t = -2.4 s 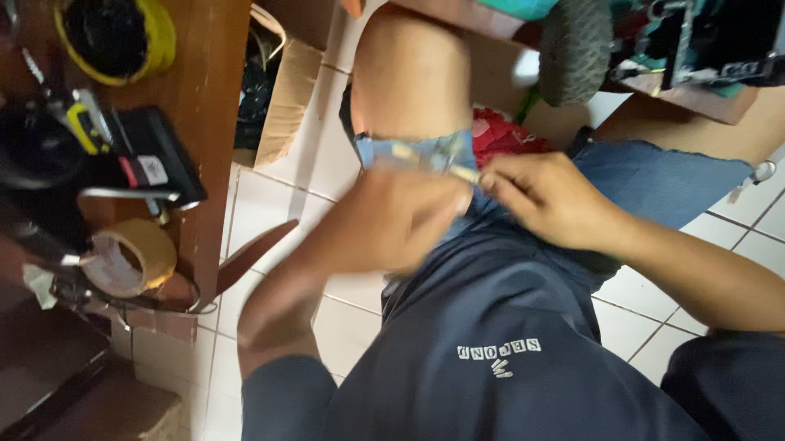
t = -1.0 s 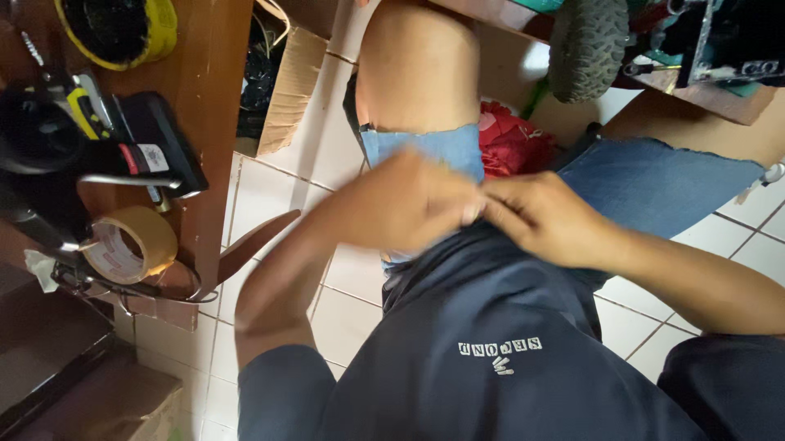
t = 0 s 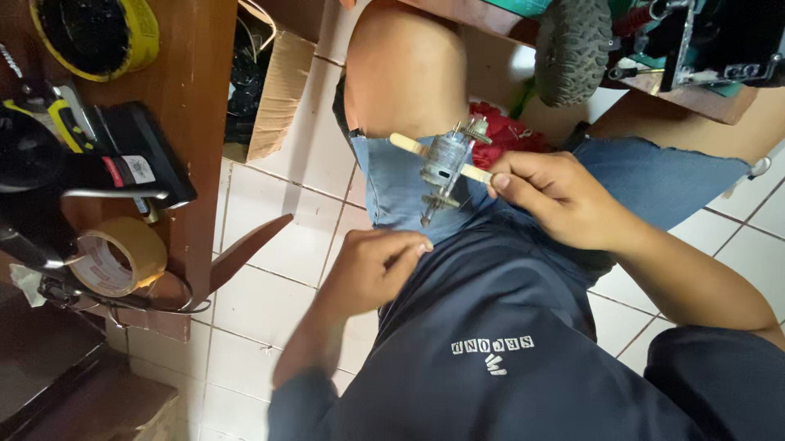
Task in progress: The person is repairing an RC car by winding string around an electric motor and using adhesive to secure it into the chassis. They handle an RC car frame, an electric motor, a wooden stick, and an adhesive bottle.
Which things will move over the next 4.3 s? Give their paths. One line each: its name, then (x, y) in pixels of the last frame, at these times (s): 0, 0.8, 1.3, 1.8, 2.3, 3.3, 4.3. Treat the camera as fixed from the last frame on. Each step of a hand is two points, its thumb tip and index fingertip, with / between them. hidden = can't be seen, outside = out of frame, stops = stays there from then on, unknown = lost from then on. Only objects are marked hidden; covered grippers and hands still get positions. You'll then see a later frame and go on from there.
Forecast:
electric motor with gears and wooden stick: (446, 160) (439, 181) (438, 221) (443, 181) (445, 161) (466, 223) (489, 208)
left hand: (418, 248)/(423, 242) (426, 265)/(431, 262) (447, 158)/(451, 170) (442, 239)/(443, 237) (467, 254)/(465, 251) (366, 194)/(375, 206) (423, 225)/(427, 224)
right hand: (500, 181)/(498, 193) (496, 191)/(494, 200) (490, 226)/(496, 226) (502, 195)/(502, 207) (496, 178)/(497, 188) (509, 211)/(516, 218) (509, 188)/(497, 172)

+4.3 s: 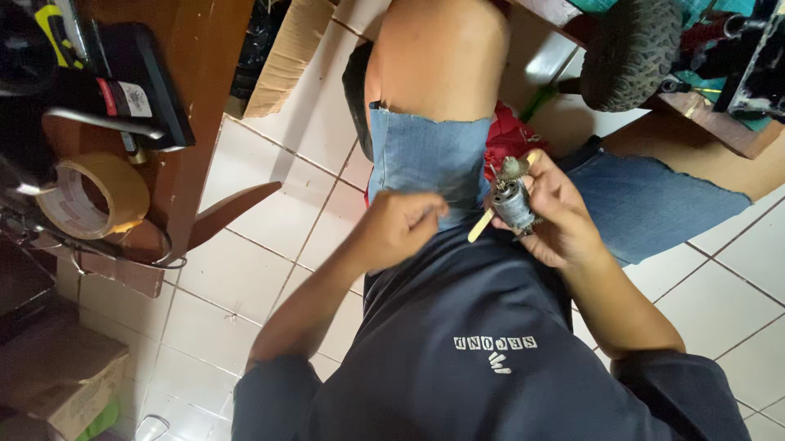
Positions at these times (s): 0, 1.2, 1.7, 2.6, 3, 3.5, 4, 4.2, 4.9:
electric motor with gears and wooden stick: (513, 203) (500, 194) (499, 192) (490, 198) (499, 198) (501, 194) (499, 192) (489, 202) (500, 193)
left hand: (437, 216)/(441, 215) (450, 200)/(449, 204) (456, 210)/(457, 210) (471, 155)/(471, 162) (464, 167)/(465, 172) (457, 190)/(467, 180) (452, 202)/(454, 200) (456, 158)/(467, 156) (450, 222)/(457, 214)
right hand: (538, 185)/(523, 168) (499, 206)/(512, 170) (497, 202)/(501, 177) (492, 209)/(495, 185) (508, 206)/(499, 181) (514, 203)/(504, 179) (508, 196)/(504, 173) (498, 209)/(493, 182) (507, 198)/(502, 174)

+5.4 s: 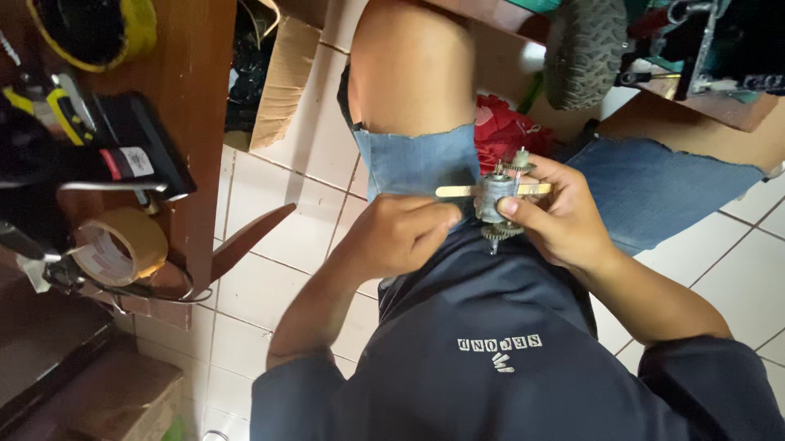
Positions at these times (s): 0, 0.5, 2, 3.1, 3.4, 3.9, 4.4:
electric motor with gears and wooden stick: (495, 197) (487, 200) (489, 208) (492, 205) (488, 202) (536, 241) (594, 99)
left hand: (449, 225)/(454, 217) (443, 223)/(448, 215) (441, 202)/(451, 195) (443, 203)/(452, 189) (435, 198)/(449, 167) (463, 207)/(470, 203) (496, 116)/(496, 100)
right hand: (503, 203)/(498, 173) (493, 206)/(492, 187) (496, 213)/(490, 191) (504, 211)/(493, 180) (500, 208)/(490, 177) (550, 255)/(540, 217) (608, 163)/(636, 69)

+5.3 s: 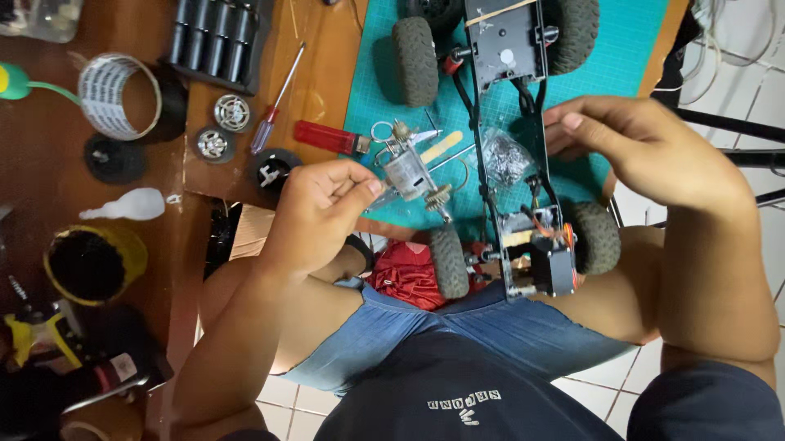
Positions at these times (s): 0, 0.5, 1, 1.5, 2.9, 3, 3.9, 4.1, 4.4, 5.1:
electric motor with gears and wooden stick: (410, 174) (450, 187) (446, 182) (449, 164) (504, 179) (504, 178) (476, 144) (451, 137) (414, 165) (454, 315)
left hand: (376, 184)/(385, 192) (422, 194)/(419, 200) (424, 189)/(418, 201) (426, 178)/(426, 189) (460, 169)/(461, 170) (458, 172)/(461, 169) (445, 150)/(441, 159) (416, 143)/(411, 151) (372, 173)/(362, 180) (395, 306)/(385, 301)
right hand: (573, 121)/(548, 122) (554, 115)/(514, 153) (546, 128)/(511, 159) (539, 203)/(509, 197) (532, 227)/(522, 215) (531, 222)/(521, 213) (559, 166)/(556, 167) (556, 139)/(572, 138) (534, 185)/(544, 106) (443, 331)/(413, 287)

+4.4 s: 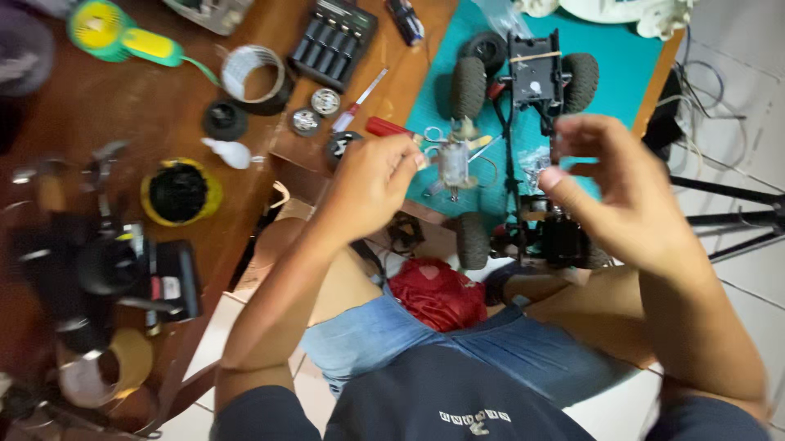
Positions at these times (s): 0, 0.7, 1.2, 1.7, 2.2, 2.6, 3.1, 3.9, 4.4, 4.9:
electric motor with gears and wooden stick: (454, 163) (463, 274) (471, 285) (484, 310) (484, 312) (483, 303) (488, 301) (491, 271) stops
small white adhesive bottle: (231, 153) (231, 153) (231, 153) (231, 153) (231, 153) (231, 153) (312, 162) (432, 256) (433, 252) (425, 233)
thin white string: hidden hidden hidden (327, 282) (355, 282) (376, 281) (401, 280) (411, 246) (409, 242) (385, 251)
left hand: (422, 160)/(412, 169) (419, 245)/(411, 244) (405, 269)/(408, 244) (423, 270)/(422, 253) (406, 256)/(405, 240) (360, 221)/(330, 205) (330, 169)/(308, 165) (433, 283)/(422, 260) (434, 280)/(423, 259) (435, 255)/(431, 245)
right hand: (543, 178)/(556, 127) (449, 300)/(432, 254) (471, 297)/(442, 259) (496, 320)/(462, 288) (489, 324)/(461, 292) (486, 312)/(462, 280) (489, 304)/(467, 278) (487, 283)/(472, 250) stops

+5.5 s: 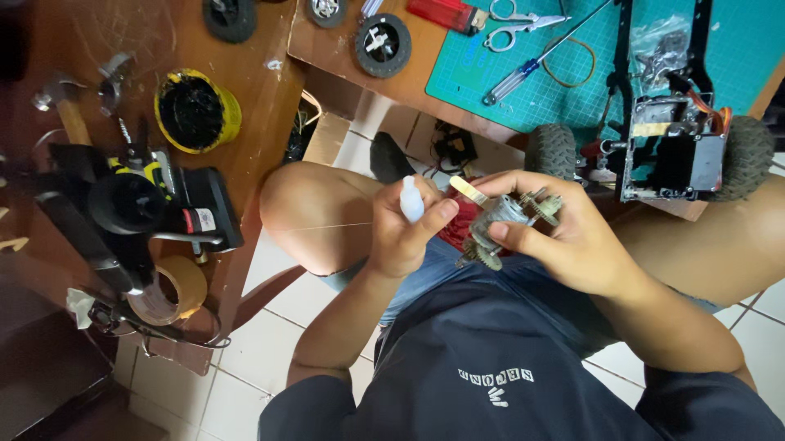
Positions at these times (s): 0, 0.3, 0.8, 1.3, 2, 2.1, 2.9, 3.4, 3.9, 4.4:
electric motor with gears and wooden stick: (500, 222) (483, 223) (464, 221) (483, 204) outside outside (669, 115) (736, 131) outside (653, 140)
small white adhesive bottle: (411, 201) (398, 194) (390, 190) (305, 151) (197, 68) (180, 62) (181, 120) stops
left hand: (450, 206)/(429, 218) (440, 193)/(420, 213) (425, 190)/(416, 207) (343, 152)/(336, 156) (222, 76)/(182, 59) (212, 72)/(175, 62) (536, 155)/(539, 113) (581, 173)/(585, 132) (561, 124)/(551, 111) (605, 166)/(676, 42)
right hand: (495, 230)/(478, 202) (475, 229)/(463, 204) (458, 229)/(445, 207) (481, 210)/(455, 183) outside outside (669, 128)/(652, 115) (741, 151)/(728, 130) outside (748, 146)/(605, 52)

